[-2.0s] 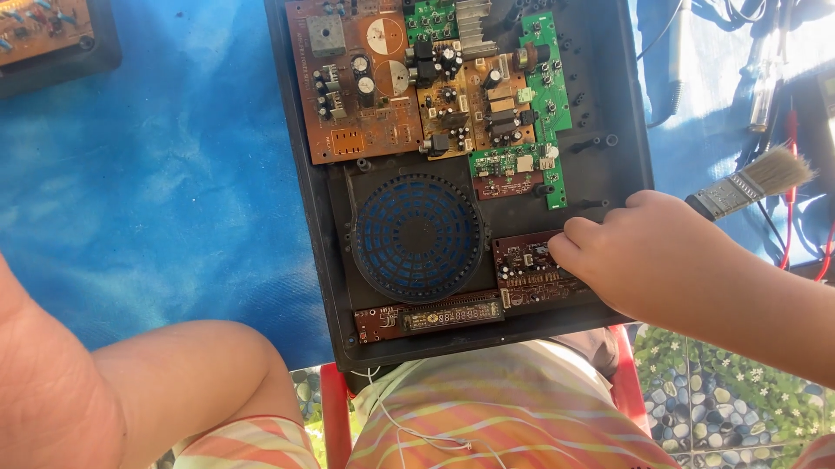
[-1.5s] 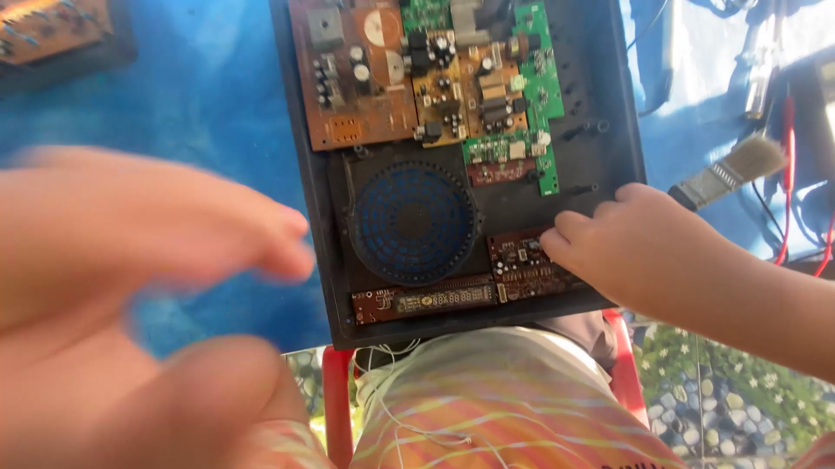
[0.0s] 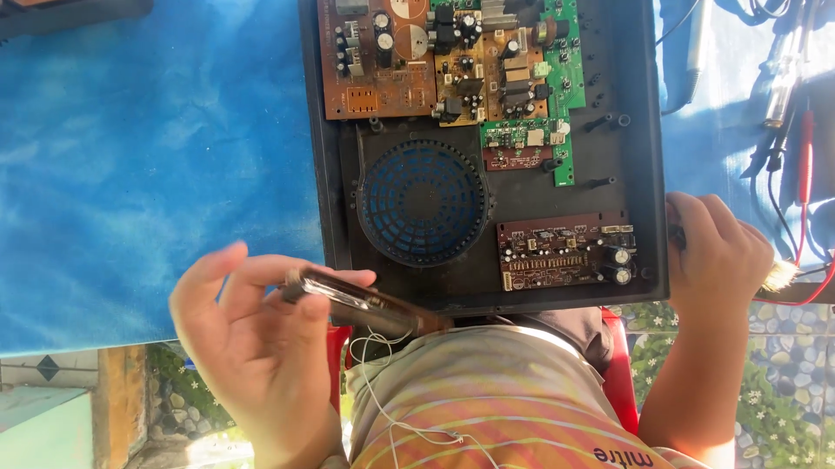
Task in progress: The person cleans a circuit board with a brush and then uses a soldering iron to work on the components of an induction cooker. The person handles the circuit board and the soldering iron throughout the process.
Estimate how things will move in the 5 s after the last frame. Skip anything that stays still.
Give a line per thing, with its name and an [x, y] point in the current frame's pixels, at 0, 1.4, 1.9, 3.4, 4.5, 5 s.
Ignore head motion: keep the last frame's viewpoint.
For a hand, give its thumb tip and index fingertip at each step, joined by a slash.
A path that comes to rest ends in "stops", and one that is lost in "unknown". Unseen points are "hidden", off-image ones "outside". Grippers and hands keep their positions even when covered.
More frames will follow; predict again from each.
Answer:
paintbrush with black handle: [731, 257] [727, 258] [701, 283] [657, 239] [738, 248] [735, 247]
long narrow display circuit board: [369, 302] [428, 281] stops
left hand: [314, 298]/[242, 258] [436, 323]/[437, 292] [433, 312]/[433, 281] [421, 311]/[431, 284] unknown
right hand: [688, 225]/[665, 216] [686, 232]/[671, 223] [702, 233]/[677, 226] [515, 268]/[514, 248] [697, 196]/[693, 209] [695, 188]/[687, 206]

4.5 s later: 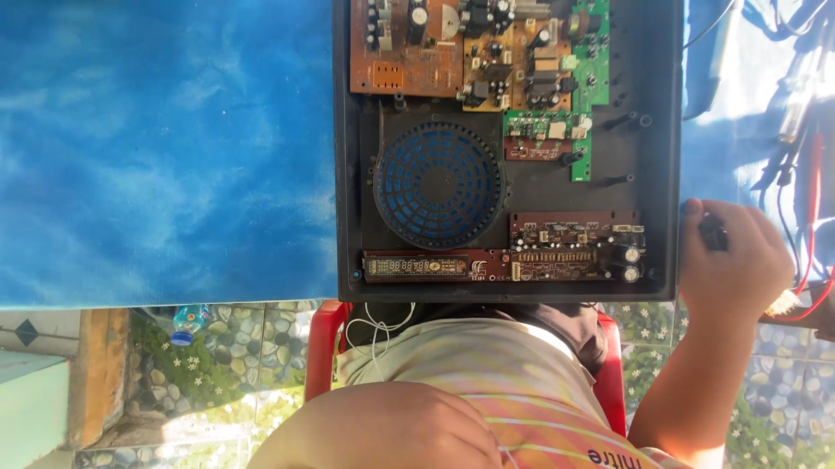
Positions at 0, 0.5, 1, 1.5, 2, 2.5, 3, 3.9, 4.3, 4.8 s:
paintbrush with black handle: [737, 258] [742, 257] [761, 261] [773, 274] [776, 265] [769, 247] [778, 239] outside outside outside
right hand: [702, 206]/[697, 217] [701, 197]/[692, 214] [710, 199]/[698, 216] [699, 205]/[698, 213] [699, 204]/[701, 210] [701, 196]/[696, 204] [696, 197]/[699, 197] outside outside [753, 46]/outside

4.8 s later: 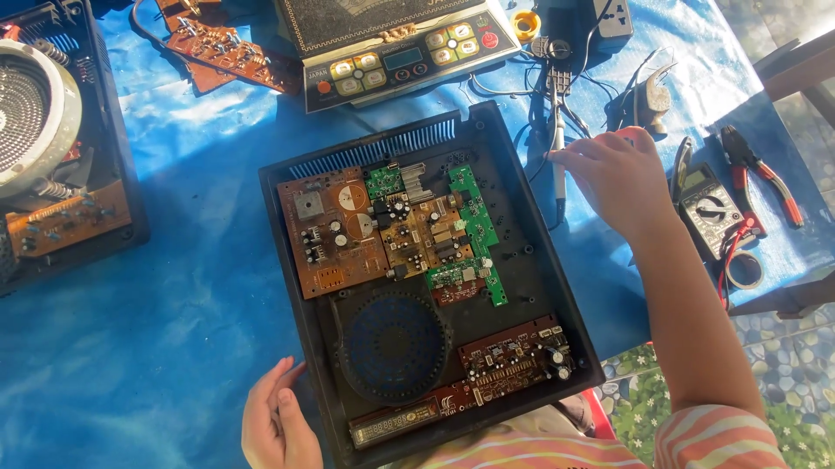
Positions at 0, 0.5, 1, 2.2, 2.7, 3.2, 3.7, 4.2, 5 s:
soldering iron with pale handle: [558, 143] [558, 143] [567, 135] [726, 77] [628, 125] [546, 103] [520, 115] [490, 110] [488, 154]
left hand: [284, 384]/[290, 363] [284, 386]/[293, 363] [278, 383]/[294, 365] [285, 395]/[301, 375] [285, 396]/[303, 375] [284, 394]/[301, 371] [272, 380]/[294, 362] [220, 241]/[220, 202] [220, 186]/[272, 165]
right hand: [583, 179]/[554, 152] [538, 155]/[543, 138] [590, 156]/[564, 122] [734, 79]/[738, 67] [604, 109]/[619, 159] [579, 40]/[534, 93] [485, 97]/[488, 125] [455, 99]/[445, 102] [433, 142]/[438, 146]

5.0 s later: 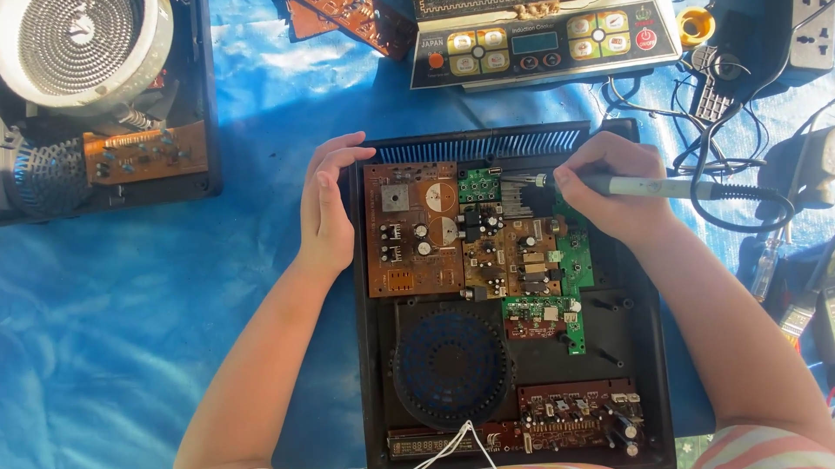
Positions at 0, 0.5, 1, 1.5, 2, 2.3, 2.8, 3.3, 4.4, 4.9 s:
soldering iron with pale handle: [607, 185] [602, 189] [604, 159] [595, 193] stops
left hand: [316, 176]/[371, 156] [347, 177]/[395, 168] [352, 177]/[394, 171] stops
right hand: [556, 165]/[560, 170] [555, 168]/[559, 172] [552, 125]/[556, 161] [548, 160]/[558, 185] [547, 161]/[558, 189] [547, 160]/[560, 187] [549, 158]/[566, 189] [554, 158]/[567, 191] stops

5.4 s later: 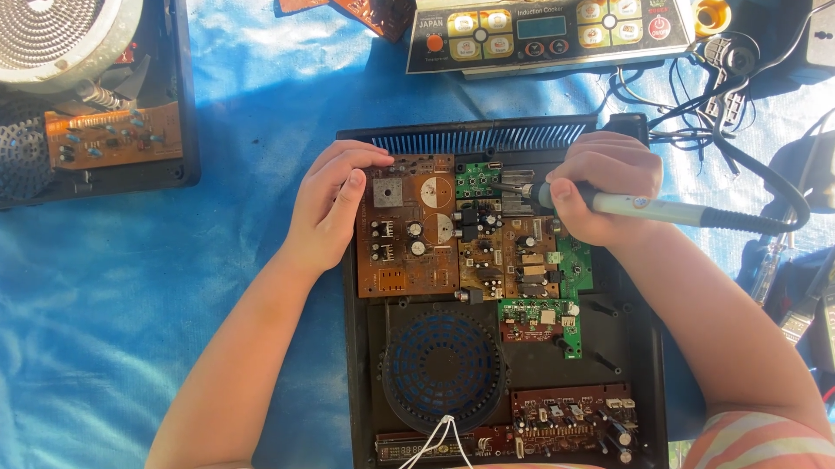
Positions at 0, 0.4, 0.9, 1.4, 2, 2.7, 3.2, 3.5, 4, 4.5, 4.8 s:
left hand: [351, 168]/[389, 164] [350, 168]/[390, 164] [350, 169]/[390, 164] [351, 169]/[390, 165] [353, 169]/[381, 179] [353, 168]/[373, 188] stops

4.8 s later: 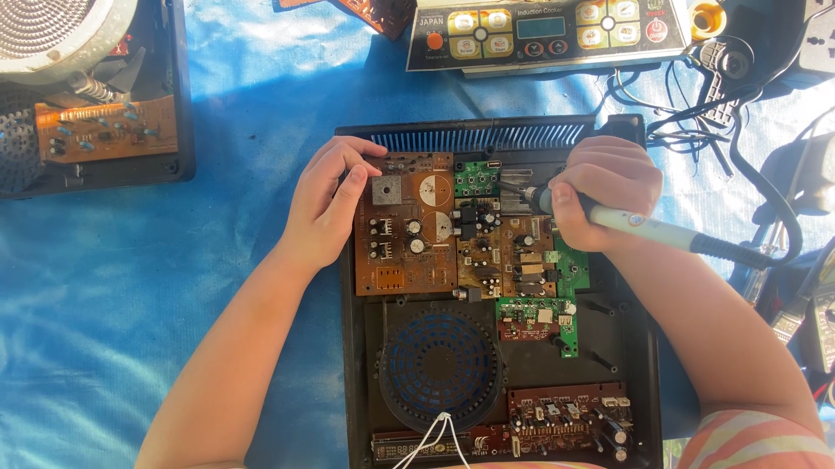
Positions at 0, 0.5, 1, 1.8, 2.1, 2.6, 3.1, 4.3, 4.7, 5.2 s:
soldering iron with pale handle: [601, 215] [597, 222] [672, 193] [608, 182] [581, 164] [567, 162] [563, 165] [728, 149] [649, 141] [626, 144]
right hand: [559, 174]/[565, 204] [558, 179]/[565, 211] [638, 136]/[619, 167] [542, 162]/[538, 155] [575, 160]/[558, 139] [552, 167]/[530, 164] [560, 169]/[543, 168] [674, 128]/[645, 170] [650, 110]/[583, 135] [610, 105]/[562, 137]

